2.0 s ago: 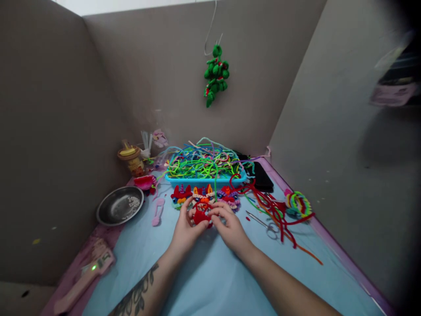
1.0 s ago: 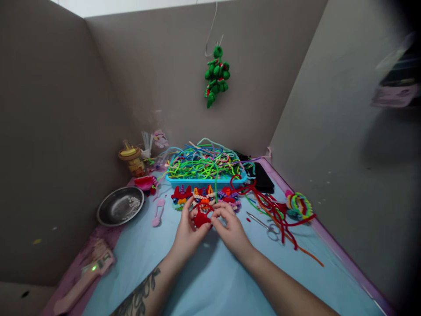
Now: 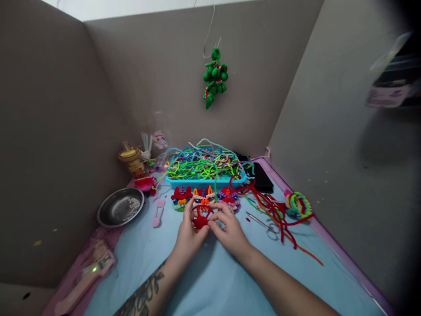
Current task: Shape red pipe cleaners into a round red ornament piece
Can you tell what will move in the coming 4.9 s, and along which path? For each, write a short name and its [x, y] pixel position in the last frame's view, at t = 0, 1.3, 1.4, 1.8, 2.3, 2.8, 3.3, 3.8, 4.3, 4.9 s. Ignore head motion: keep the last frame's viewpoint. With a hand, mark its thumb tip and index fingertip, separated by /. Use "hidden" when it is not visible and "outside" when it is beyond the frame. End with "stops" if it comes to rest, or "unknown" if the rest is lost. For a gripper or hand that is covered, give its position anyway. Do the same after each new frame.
left hand: [209, 224]/[194, 199] [208, 220]/[192, 197] [209, 220]/[192, 197] [208, 220]/[197, 202] [204, 216]/[194, 204] [205, 217]/[195, 205] [205, 216]/[191, 200] [208, 220]/[196, 203] [209, 222]/[208, 211] [201, 213]/[198, 204]

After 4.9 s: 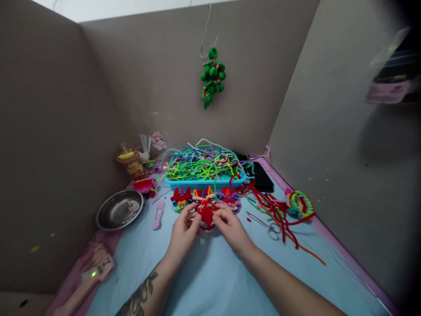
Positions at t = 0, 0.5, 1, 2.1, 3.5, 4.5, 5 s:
round red pipe cleaner ornament: [207, 215] [205, 220] [205, 216] [204, 214] [206, 222] [208, 224] [211, 221]
left hand: [201, 215]/[198, 206] [203, 217]/[199, 207] [205, 219]/[198, 205] [201, 216]/[194, 204] [206, 221]/[199, 206] [209, 229]/[203, 206] [203, 219]/[197, 204]
right hand: [213, 216]/[213, 223] [214, 218]/[211, 217] [212, 220]/[211, 222] [252, 187]/[253, 187] [220, 225]/[216, 227] [219, 232]/[215, 235] [220, 229]/[217, 231]

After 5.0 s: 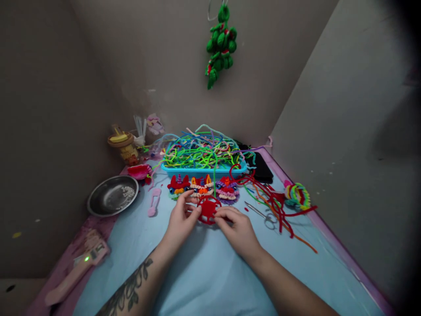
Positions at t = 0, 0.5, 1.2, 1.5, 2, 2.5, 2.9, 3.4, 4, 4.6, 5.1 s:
left hand: [201, 208]/[194, 193] [207, 212]/[210, 203] [206, 215]/[209, 206] [207, 216]/[212, 208] [208, 218]/[212, 206] [206, 214]/[206, 197] [206, 213]/[208, 202] [206, 216]/[211, 206] [204, 217]/[207, 201] [205, 219]/[213, 207] [204, 220]/[215, 211]
right hand: [218, 217]/[214, 220] [214, 220]/[212, 223] [216, 219]/[214, 220] [216, 218]/[215, 221] [217, 217]/[217, 218] [217, 214]/[217, 216] [217, 217]/[217, 221] [216, 219]/[216, 223] [217, 218]/[218, 222] [217, 217]/[222, 216] [220, 215]/[226, 217]

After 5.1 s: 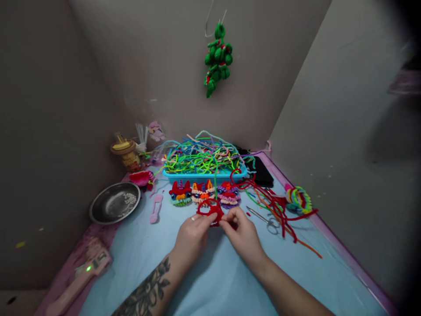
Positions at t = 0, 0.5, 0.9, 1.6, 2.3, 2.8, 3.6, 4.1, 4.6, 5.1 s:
left hand: [206, 225]/[217, 216] [211, 227]/[219, 216] [206, 219]/[211, 213] [206, 216]/[208, 211] [203, 217]/[208, 214] [210, 222]/[210, 207] [204, 213]/[202, 204] [207, 215]/[205, 207] [209, 216]/[207, 208] [210, 217]/[209, 209]
right hand: [222, 220]/[228, 222] [226, 220]/[231, 222] [223, 217]/[228, 219] [220, 223]/[224, 210] [222, 218]/[219, 220] [225, 214]/[222, 218] [227, 217]/[221, 213] [228, 215]/[225, 215] [227, 219]/[221, 218] [220, 222]/[220, 215]

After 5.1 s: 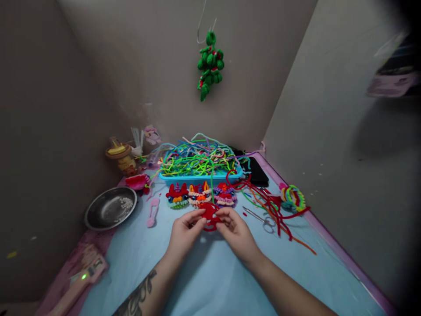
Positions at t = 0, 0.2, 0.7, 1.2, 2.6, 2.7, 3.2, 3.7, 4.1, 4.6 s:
round red pipe cleaner ornament: [209, 216] [208, 213] [208, 211] [206, 211] [208, 212] [208, 212] [208, 213] [207, 209] [208, 210] [202, 210]
left hand: [207, 219]/[206, 211] [205, 219]/[205, 211] [207, 223]/[207, 214] [205, 220]/[204, 212] [208, 222]/[207, 214] [208, 222]/[207, 214] [209, 221]/[207, 214] [204, 216]/[200, 209] [210, 220]/[206, 212] [202, 215]/[197, 208]
right hand: [217, 224]/[217, 216] [210, 235]/[216, 206] [215, 224]/[219, 206] [218, 223]/[220, 228] [217, 221]/[214, 219] [215, 221]/[213, 219] [217, 220]/[214, 222] [213, 228]/[207, 220] [214, 226]/[208, 226] [216, 230]/[206, 229]

